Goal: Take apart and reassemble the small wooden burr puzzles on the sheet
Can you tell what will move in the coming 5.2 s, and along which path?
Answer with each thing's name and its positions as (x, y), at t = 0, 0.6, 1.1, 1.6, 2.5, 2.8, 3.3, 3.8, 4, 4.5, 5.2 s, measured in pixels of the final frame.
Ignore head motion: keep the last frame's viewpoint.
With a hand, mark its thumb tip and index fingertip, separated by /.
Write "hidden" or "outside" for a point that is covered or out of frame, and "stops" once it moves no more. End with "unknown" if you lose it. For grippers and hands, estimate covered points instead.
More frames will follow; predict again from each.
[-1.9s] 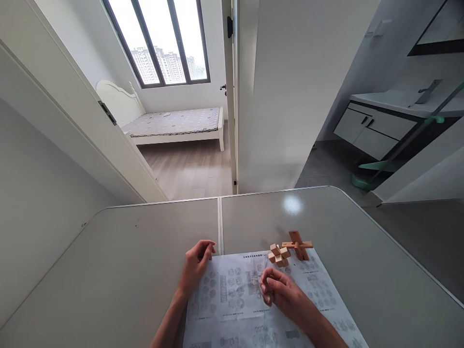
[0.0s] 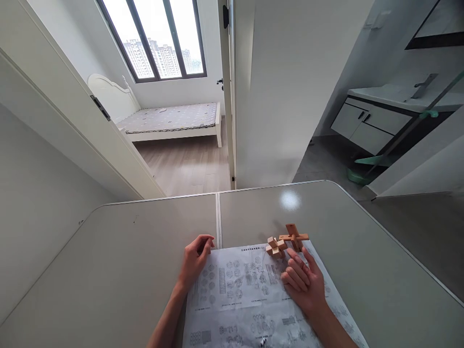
brown notched wooden slat: (294, 237) (294, 237) (295, 240) (296, 246) (270, 266) (264, 269) (260, 270) (263, 272) (263, 272) (262, 270) (259, 267)
brown wooden slat with oval slot: (294, 238) (295, 237) (295, 240) (294, 245) (268, 270) (261, 270) (257, 271) (260, 274) (260, 274) (260, 273) (257, 271)
brown notched wooden slat: (294, 239) (294, 239) (295, 241) (294, 246) (266, 273) (260, 273) stops
left hand: (213, 241)/(214, 243) (212, 241)/(215, 242) (213, 240)/(214, 243) (212, 241)/(215, 244) (272, 301)/(269, 252) (268, 296)/(259, 251) (263, 298)/(252, 251) (267, 303)/(254, 252) (266, 305)/(255, 253) (266, 301)/(253, 253) (263, 298)/(250, 250)
right hand: (301, 248)/(301, 264) (302, 246)/(298, 252) (294, 246)/(291, 251) (284, 254)/(276, 264) (261, 286)/(257, 293) (257, 290)/(256, 294) (269, 270)/(262, 280) (271, 269)/(271, 280) (271, 270)/(272, 281) (270, 269)/(269, 277) (270, 267)/(264, 273)

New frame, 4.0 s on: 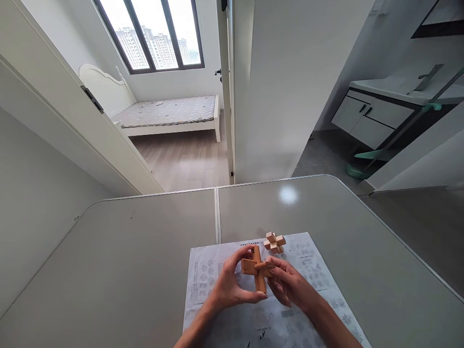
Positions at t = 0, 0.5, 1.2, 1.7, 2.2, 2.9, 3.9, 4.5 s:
brown notched wooden slat: (262, 268) (260, 265) (258, 263) (258, 263) (256, 260) (249, 265) (236, 284) (196, 265)
brown wooden slat with oval slot: (259, 270) (258, 268) (255, 267) (255, 267) (255, 265) (254, 256) (254, 257) (253, 262)
brown notched wooden slat: (257, 269) (256, 267) (257, 267) (257, 267) (257, 265) (258, 259) (258, 260) (257, 263)
left hand: (264, 299)/(253, 249) (264, 296)/(252, 249) (261, 293)/(249, 246) (262, 293)/(249, 246) (261, 288)/(253, 245) (251, 270)/(255, 261) (238, 280)/(240, 277) (198, 263)/(199, 259)
right hand: (269, 265)/(270, 275) (269, 264)/(267, 272) (268, 262)/(262, 268) (269, 262)/(266, 271) (269, 261)/(275, 274) stops

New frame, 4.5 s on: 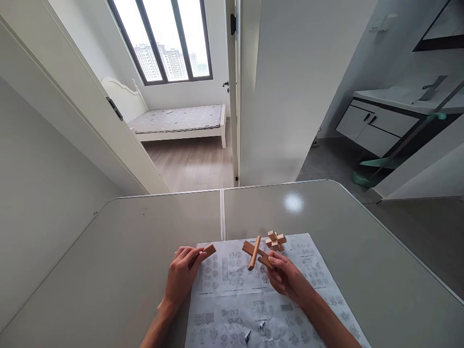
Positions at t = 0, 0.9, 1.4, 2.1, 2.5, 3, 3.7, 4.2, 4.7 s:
brown wooden slat with oval slot: (254, 253) (252, 267) (251, 277) (242, 277) (220, 268) (222, 278) (205, 281) stops
brown notched wooden slat: (259, 256) (257, 269) (256, 275) (257, 277) (261, 270) (261, 269) (255, 280) (223, 294) (207, 298)
left hand: (204, 254)/(205, 251) (259, 312)/(249, 243) (256, 310)/(254, 254) (245, 304)/(245, 253) (222, 287)/(224, 246) (221, 297)/(234, 267) (252, 296)/(255, 269) (222, 303)/(225, 287) (203, 308)/(200, 293)
right hand: (269, 257)/(273, 265) (267, 266)/(271, 276) (266, 271)/(272, 281) (268, 272)/(274, 281) (272, 265)/(278, 277) (271, 264)/(278, 276) (265, 275)/(272, 286) (257, 282)/(263, 289) (258, 280)/(263, 287)

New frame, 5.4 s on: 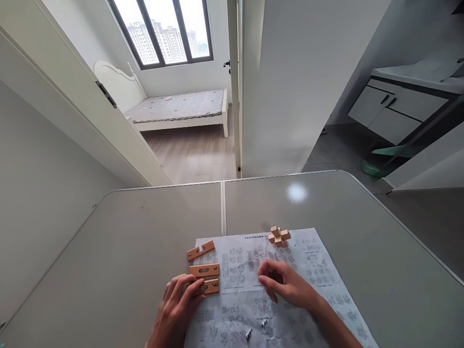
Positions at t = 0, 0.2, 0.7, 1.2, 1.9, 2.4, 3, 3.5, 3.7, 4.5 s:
brown wooden slat with oval slot: (204, 271) (204, 267) (202, 256) stops
brown notched wooden slat: (204, 287) (204, 281) (203, 266) stops
pale notched wooden block: (279, 236) (279, 236) (279, 236) (279, 236) (279, 237) (264, 264) (255, 276) (257, 287) (257, 287) (258, 291)
pale notched wooden block: (279, 236) (279, 236) (279, 236) (279, 236) (279, 236) (264, 265) (254, 275) (256, 281) stops
pale wooden block with marked end: (279, 235) (279, 235) (279, 235) (279, 235) (279, 235) (267, 264) (253, 271) (253, 279) stops
left hand: (197, 291)/(202, 283) (197, 286)/(200, 280) (200, 272)/(197, 269) (234, 280)/(228, 296) (247, 275)/(238, 284) (252, 286)/(249, 275) (261, 291)/(259, 266) (259, 306)/(260, 265) (258, 308)/(260, 266) (257, 310)/(262, 270)
right hand: (258, 279)/(264, 285) (258, 278)/(264, 284) (258, 277)/(264, 285) (268, 258)/(269, 272) (282, 240)/(276, 250) (269, 274)/(276, 294) (257, 287)/(254, 304) (259, 290)/(260, 304) (261, 289)/(262, 308) (258, 297)/(257, 298)

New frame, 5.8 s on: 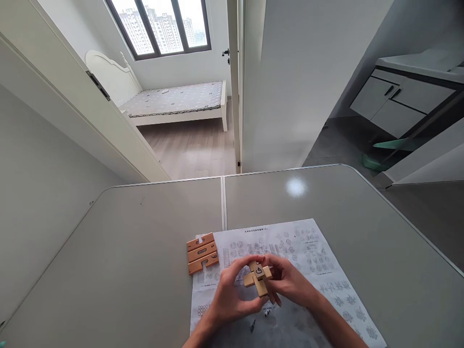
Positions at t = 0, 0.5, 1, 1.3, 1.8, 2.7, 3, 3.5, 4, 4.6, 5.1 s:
pale notched wooden block: (259, 281) (254, 276) (253, 275) (254, 275) (255, 276) (262, 287) (256, 274) (249, 264) stops
pale notched wooden block: (257, 276) (253, 271) (252, 270) (253, 269) (251, 268) (257, 269) (262, 261) (262, 262) (255, 263) (255, 267) (259, 272)
pale wooden block with marked end: (259, 275) (254, 267) (252, 266) (253, 266) (253, 265) (262, 267) (269, 259) (267, 259) (258, 267) (260, 269) (262, 279)
left hand: (260, 299)/(260, 259) (257, 291)/(257, 256) (257, 289)/(257, 256) (257, 287)/(256, 256) (257, 291)/(258, 260) (261, 298)/(267, 266) (252, 284)/(257, 254) (259, 284)/(255, 253) (253, 271)/(256, 270) (253, 274)/(257, 280) (255, 279)/(251, 281)
right hand: (258, 282)/(264, 277) (259, 280)/(265, 277) (259, 280)/(266, 275) (260, 278)/(266, 276) (260, 281)/(256, 263) (265, 272)/(259, 268) (269, 260)/(264, 262) (267, 262)/(263, 263) (261, 269)/(258, 268) (263, 274)/(261, 283) (271, 283)/(272, 299)

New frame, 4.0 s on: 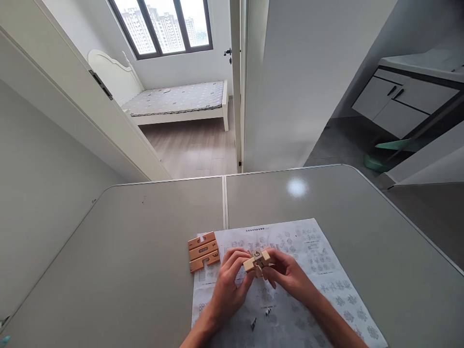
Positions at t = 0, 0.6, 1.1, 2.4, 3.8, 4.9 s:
pale notched wooden block: (250, 262) (250, 262) (250, 262) (250, 262) (247, 277) (194, 311)
pale notched wooden block: (256, 261) (256, 265) (261, 270) (265, 286) (253, 264) (200, 298)
pale wooden block with marked end: (260, 266) (261, 267) (263, 277) (268, 299) (260, 260) (205, 291)
left hand: (254, 269)/(258, 268) (254, 272)/(258, 278) (256, 277)/(252, 280) (253, 287)/(260, 287) (255, 283)/(244, 258) (209, 298)/(197, 281)
right hand: (263, 267)/(259, 266) (264, 272)/(262, 282) (272, 281)/(274, 298) (276, 305)/(288, 308) (264, 265)/(259, 259) (266, 261)/(263, 270)

